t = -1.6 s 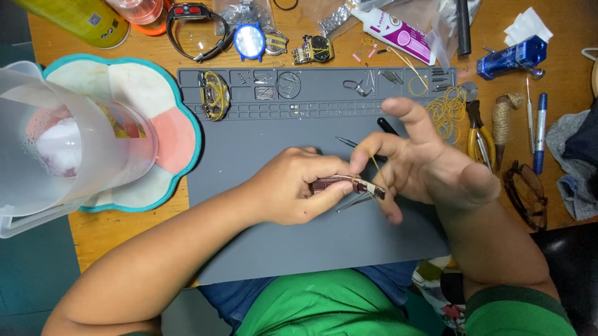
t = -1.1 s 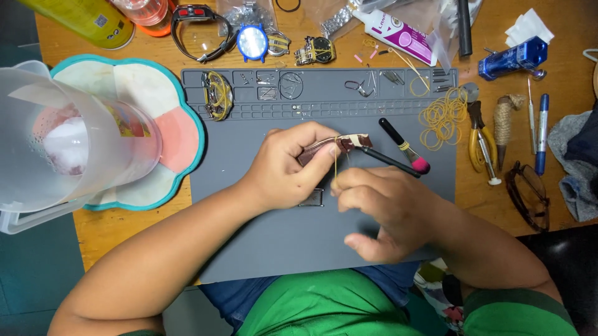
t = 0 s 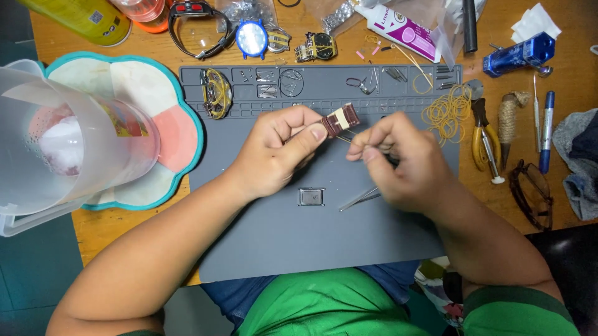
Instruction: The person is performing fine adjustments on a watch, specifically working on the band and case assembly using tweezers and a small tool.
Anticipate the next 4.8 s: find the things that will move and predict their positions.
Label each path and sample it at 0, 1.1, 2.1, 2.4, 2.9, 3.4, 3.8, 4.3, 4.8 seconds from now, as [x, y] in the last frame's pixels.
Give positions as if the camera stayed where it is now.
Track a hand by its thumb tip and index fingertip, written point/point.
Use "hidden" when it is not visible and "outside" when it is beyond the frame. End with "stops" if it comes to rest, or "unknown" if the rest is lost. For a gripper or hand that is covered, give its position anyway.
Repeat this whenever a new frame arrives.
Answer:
brown leather watch strap: [322, 129] [330, 130] [334, 140] [337, 136] [341, 153] [340, 157] [334, 146] [327, 133] [330, 124]
yellow rubber band: [342, 138] [339, 139] [348, 148] [340, 140] [375, 147] [345, 154] [353, 154] [341, 135] [340, 124]
left hand: [321, 129]/[325, 140] [327, 133]/[329, 146] [328, 150]/[327, 144] [333, 135]/[329, 154] [340, 157]/[343, 156] [338, 156]/[347, 160] [342, 154]/[329, 161] [328, 131]/[338, 138] [323, 136]/[335, 125]
right hand: [367, 149]/[374, 148] [339, 183]/[347, 172] [406, 239]/[350, 149] [340, 194]/[350, 176] [472, 126]/[447, 97] [499, 122]/[428, 81] [426, 262]/[364, 175] [334, 201]/[335, 182] [385, 148]/[406, 117]

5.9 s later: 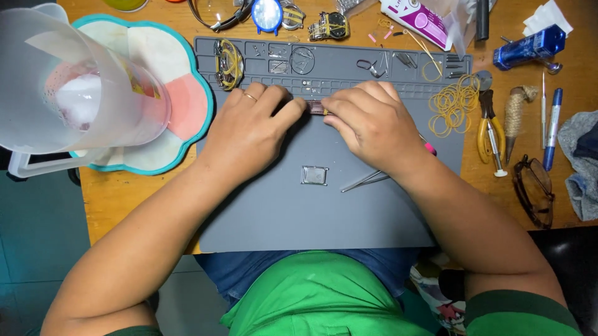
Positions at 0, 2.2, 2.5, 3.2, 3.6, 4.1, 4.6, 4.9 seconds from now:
rectangular silver watch case: [315, 175] [315, 175] [315, 175] [338, 119] [342, 132] [336, 123] [338, 127] [330, 132]
black-handled precision screwdriver: [384, 124] [384, 124] [384, 124] [374, 125] [417, 109] [445, 117] [452, 129] [428, 151]
left hand: [287, 114]/[299, 102] [287, 116]/[300, 112] [318, 210]/[317, 160] [351, 125]/[338, 124] [345, 132]/[343, 124] [337, 122]/[352, 100] [338, 139]/[356, 107] [328, 142]/[359, 123]

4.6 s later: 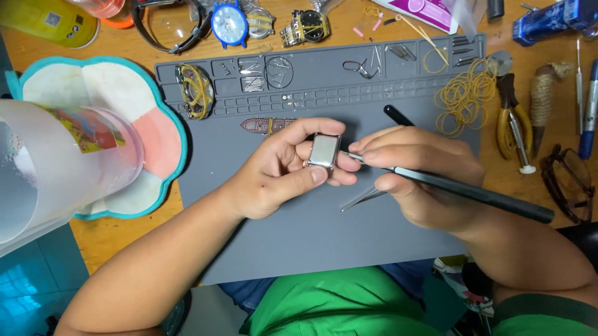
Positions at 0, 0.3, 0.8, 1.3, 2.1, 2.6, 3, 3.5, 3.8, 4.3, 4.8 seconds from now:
rectangular silver watch case: [324, 151] [313, 158] [318, 166] [315, 171] [314, 164] [312, 168] [309, 171] [307, 170] [304, 171] [304, 175] [303, 176]
black-handled precision screwdriver: [453, 186] [429, 210] [421, 223] [425, 223] [423, 217] [411, 225] [421, 213] [418, 178] [417, 175] [418, 177] [414, 165]
left hand: [322, 174]/[341, 130] [310, 180]/[346, 148] [309, 176]/[346, 148] [315, 181]/[337, 166] [325, 178]/[342, 150] [330, 183]/[337, 165] [334, 180]/[333, 170] [332, 179]/[326, 171] [331, 180]/[324, 175] [332, 184]/[325, 178] [332, 182]/[321, 180]
right hand: [384, 179]/[367, 159] [372, 203]/[358, 180] [369, 205]/[359, 189] [374, 201]/[374, 194] [366, 200]/[364, 185] [361, 200]/[357, 186] [356, 194]/[358, 183] [349, 177]/[353, 174] [352, 180]/[352, 172] [350, 182]/[353, 174] [351, 179]/[349, 169]

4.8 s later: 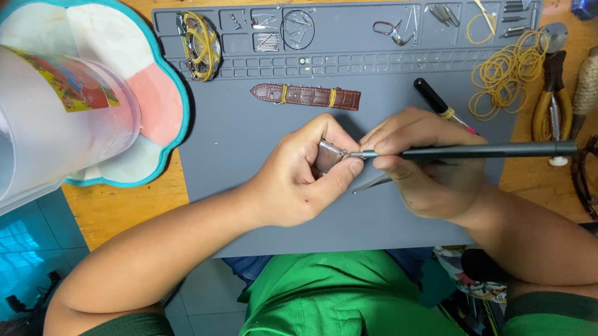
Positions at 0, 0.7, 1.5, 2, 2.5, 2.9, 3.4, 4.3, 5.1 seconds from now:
rectangular silver watch case: [330, 156] [329, 156] [342, 123] [355, 133] [363, 141] [366, 149] [371, 173] [348, 119] [338, 129]
black-handled precision screwdriver: [462, 151] [461, 158] [433, 158] [397, 151] [408, 163] [407, 173] [410, 182] [457, 175] [457, 199]
left hand: [360, 164]/[347, 161] [359, 162]/[347, 159] [337, 165]/[360, 79] [360, 159]/[359, 83] [369, 172]/[373, 108] [366, 174]/[372, 119] [361, 177]/[384, 151] [326, 122]/[375, 100] [305, 118]/[374, 136]
right hand: [383, 162]/[381, 150] [377, 161]/[376, 152] [400, 139]/[398, 128] [371, 150]/[373, 129] [375, 155]/[386, 150] [376, 157]/[383, 157] [392, 166]/[389, 170] [430, 178]/[410, 133] [443, 215]/[423, 173]

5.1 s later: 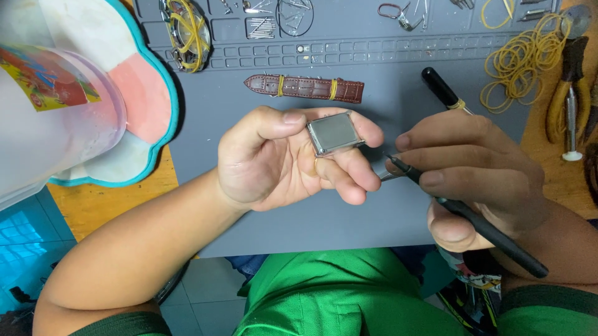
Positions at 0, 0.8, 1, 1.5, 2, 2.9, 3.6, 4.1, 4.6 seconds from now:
rectangular silver watch case: [335, 133] [339, 165] [349, 182] [349, 177] [362, 161] [362, 160] [351, 152] [352, 149] [357, 148]
black-handled precision screwdriver: [464, 213] [439, 182] [419, 187] [421, 198] [424, 201] [486, 178] [456, 179] [459, 181] [468, 197]
left hand: [299, 122]/[374, 140] [340, 142]/[353, 163] [354, 159]/[359, 182] [350, 160]/[356, 160] [368, 202]/[390, 130] [363, 174]/[378, 137] [347, 165]/[364, 129] [359, 161]/[365, 125] [355, 159]/[364, 118]
right hand: [448, 230]/[427, 182] [373, 196]/[400, 166] [359, 193]/[379, 173] [370, 187]/[382, 188] [398, 192]/[392, 189] [465, 195]/[431, 153] [381, 173]/[387, 170] [413, 175]/[394, 158] [447, 202]/[427, 172]

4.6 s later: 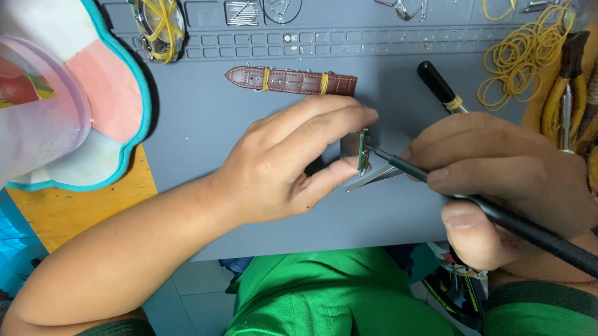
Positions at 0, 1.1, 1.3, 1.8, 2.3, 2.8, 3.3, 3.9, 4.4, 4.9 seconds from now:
rectangular silver watch case: [358, 150] [356, 160] [352, 162] [348, 164] [346, 167] [346, 167] [347, 169] [345, 168] [354, 140] [358, 149]
black-handled precision screwdriver: [481, 206] [490, 202] [497, 186] [503, 184] [504, 180] [506, 186] [505, 187] [505, 210] [483, 155] [461, 151]
left hand: [356, 162]/[366, 115] [359, 183]/[375, 123] [359, 184]/[370, 126] [355, 186]/[365, 129] [354, 189]/[364, 135] [352, 189]/[365, 135] [353, 194]/[367, 137] [352, 191]/[366, 135] [371, 164]/[361, 95] [372, 206]/[362, 114]
right hand: [458, 212]/[434, 177] [462, 198]/[436, 180] [454, 178]/[427, 170] [438, 168]/[414, 168] [431, 170]/[412, 169] [434, 170]/[410, 166] [437, 171]/[411, 169] [427, 184]/[404, 183] [414, 170]/[419, 139] [389, 172]/[404, 135]

